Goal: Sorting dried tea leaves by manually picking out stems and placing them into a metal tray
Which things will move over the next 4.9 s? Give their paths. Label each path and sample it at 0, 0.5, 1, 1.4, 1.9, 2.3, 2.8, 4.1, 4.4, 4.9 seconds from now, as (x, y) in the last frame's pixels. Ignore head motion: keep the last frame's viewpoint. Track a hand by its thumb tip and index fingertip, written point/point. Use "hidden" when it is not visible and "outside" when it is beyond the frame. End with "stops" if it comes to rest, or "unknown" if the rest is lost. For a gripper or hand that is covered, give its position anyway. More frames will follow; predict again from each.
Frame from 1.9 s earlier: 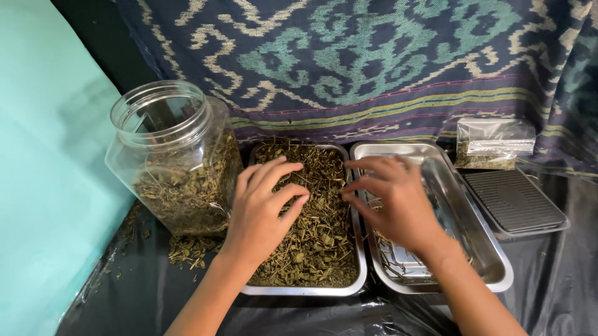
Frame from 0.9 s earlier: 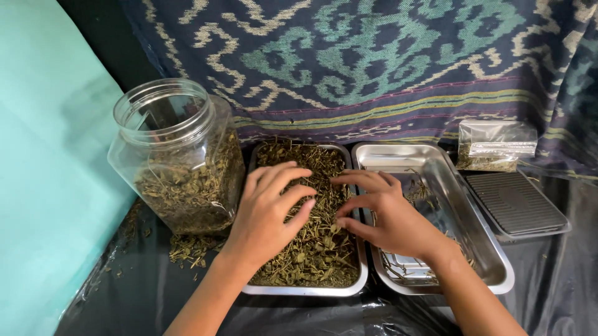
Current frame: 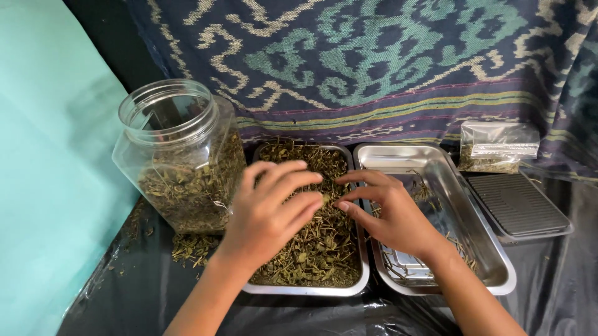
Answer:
small dried green tea leaf: (326, 199) (160, 85) hidden hidden hidden hidden hidden hidden hidden hidden
left hand: (319, 195)/(319, 196) (152, 94)/(149, 90) (272, 238)/(276, 222) (279, 231)/(280, 226) (276, 204)/(291, 195) (294, 205)/(294, 204) (295, 203)/(297, 196) (321, 228)/(322, 211) (328, 232)/(321, 222) (321, 225)/(319, 217)
right hand: (342, 204)/(339, 207) (345, 208)/(340, 206) (347, 208)/(342, 204) (347, 209)/(344, 207) (345, 208)/(340, 205) (345, 215)/(340, 212) (346, 216)/(343, 212) (339, 220)/(339, 218) (337, 222)/(336, 219) (329, 228)/(329, 221)

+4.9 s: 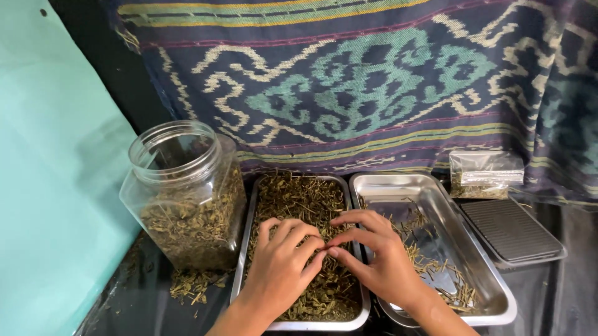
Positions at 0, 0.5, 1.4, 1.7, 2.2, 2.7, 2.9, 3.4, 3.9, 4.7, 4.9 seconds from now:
small dried green tea leaf: hidden hidden hidden (332, 244) (328, 243) (174, 121) hidden hidden hidden hidden hidden
left hand: (323, 253)/(322, 245) (308, 231)/(306, 228) (313, 241)/(312, 238) (326, 253)/(327, 236) (322, 244)/(322, 238) (169, 130)/(164, 132) (176, 148)/(172, 138) (281, 229)/(280, 205) (281, 223)/(302, 192) (295, 228)/(302, 205) (285, 230)/(301, 210)
right hand: (331, 256)/(331, 250) (394, 222)/(402, 215) (346, 259)/(347, 254) (345, 254)/(343, 249) (342, 255)/(338, 249) (342, 256)/(340, 250) stops

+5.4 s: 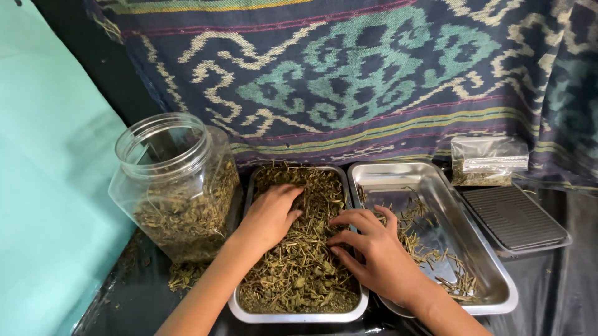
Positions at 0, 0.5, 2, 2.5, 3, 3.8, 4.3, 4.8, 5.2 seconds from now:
thin dried tea stem: hidden hidden hidden (313, 242) (316, 243) (399, 200) hidden hidden hidden
left hand: (298, 213)/(301, 187) (299, 212)/(301, 201) (296, 240)/(293, 238) (302, 241)/(299, 239) (301, 233)/(301, 230) (292, 226)/(292, 223) (288, 222)/(287, 220) (287, 227)/(286, 223) (289, 229)/(289, 226)
right hand: (337, 253)/(334, 249) (337, 254)/(335, 250) (327, 256)/(320, 230) (328, 257)/(326, 250) (326, 253)/(326, 247) (399, 211)/(400, 208) (354, 243)/(350, 229) (313, 256)/(313, 248) (323, 249)/(324, 241)

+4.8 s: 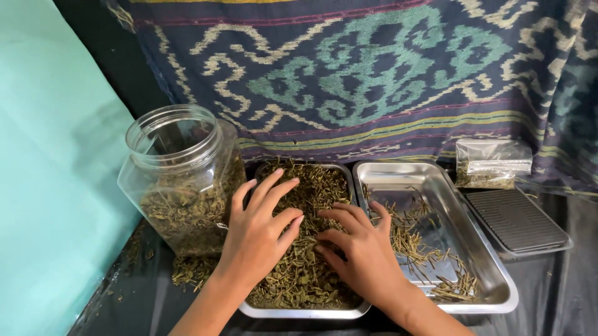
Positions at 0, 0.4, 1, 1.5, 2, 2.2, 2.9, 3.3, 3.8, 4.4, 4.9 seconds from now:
thin dried tea stem: hidden (331, 233) (386, 212) (395, 212) hidden hidden hidden hidden hidden hidden hidden
right hand: (323, 250)/(322, 243) (333, 244)/(334, 236) (393, 219)/(394, 214) (401, 218)/(412, 221) (405, 222)/(405, 216) (361, 239)/(354, 224) (363, 237)/(365, 232) (390, 222)/(399, 225) (336, 251)/(336, 235) (344, 248)/(343, 241) (345, 243)/(345, 239)

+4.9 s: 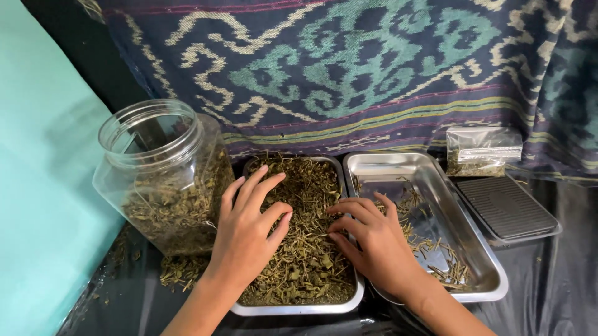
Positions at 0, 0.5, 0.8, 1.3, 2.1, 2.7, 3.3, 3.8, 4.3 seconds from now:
thin dried tea stem: (324, 234) (330, 224) (348, 210) hidden hidden hidden hidden hidden hidden
right hand: (335, 238)/(335, 234) (338, 230)/(342, 228) (357, 214)/(359, 211) (400, 214)/(398, 212) (324, 242)/(319, 221) (297, 244)/(293, 217) (301, 248)/(299, 224) (334, 225)/(330, 218) (325, 237)/(327, 232)

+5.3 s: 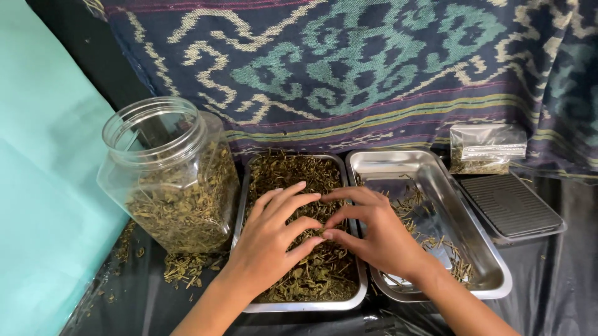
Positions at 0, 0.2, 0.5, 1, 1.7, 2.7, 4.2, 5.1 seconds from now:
small dried green tea leaf: (320, 231) (319, 232) (304, 214) hidden hidden hidden hidden hidden
left hand: (321, 239)/(316, 232) (316, 237)/(311, 234) (303, 218)/(301, 210) (169, 121)/(164, 116) (291, 213)/(294, 205) (290, 215)/(291, 207) (286, 217)/(292, 204) (295, 224)/(295, 221)
right hand: (325, 239)/(328, 235) (327, 240)/(327, 234) (328, 239)/(329, 232) (329, 237)/(329, 232) (318, 249)/(314, 235) (360, 291)/(325, 276) (321, 257)/(322, 245) (335, 220)/(334, 208)

